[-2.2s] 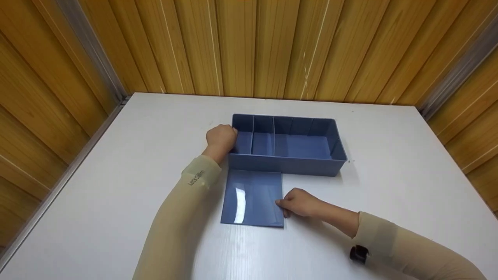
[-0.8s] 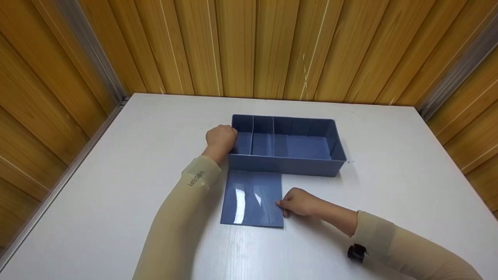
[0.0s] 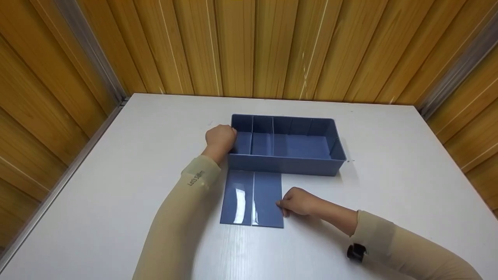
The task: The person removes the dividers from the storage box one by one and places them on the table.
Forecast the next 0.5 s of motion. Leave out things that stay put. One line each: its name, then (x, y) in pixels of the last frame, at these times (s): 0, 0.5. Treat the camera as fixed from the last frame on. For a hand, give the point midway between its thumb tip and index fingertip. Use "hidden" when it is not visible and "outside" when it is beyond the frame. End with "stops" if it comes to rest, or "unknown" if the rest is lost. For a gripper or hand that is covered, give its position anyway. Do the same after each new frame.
right hand: (287, 212) (286, 200)

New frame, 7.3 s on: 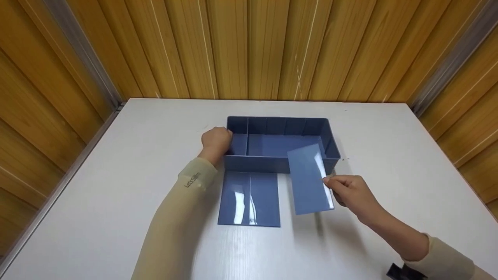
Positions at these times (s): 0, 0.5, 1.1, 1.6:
blue plastic divider: (310, 179) (307, 198) (299, 198) (296, 199)
right hand: (332, 191) (333, 210) (322, 208) (317, 209)

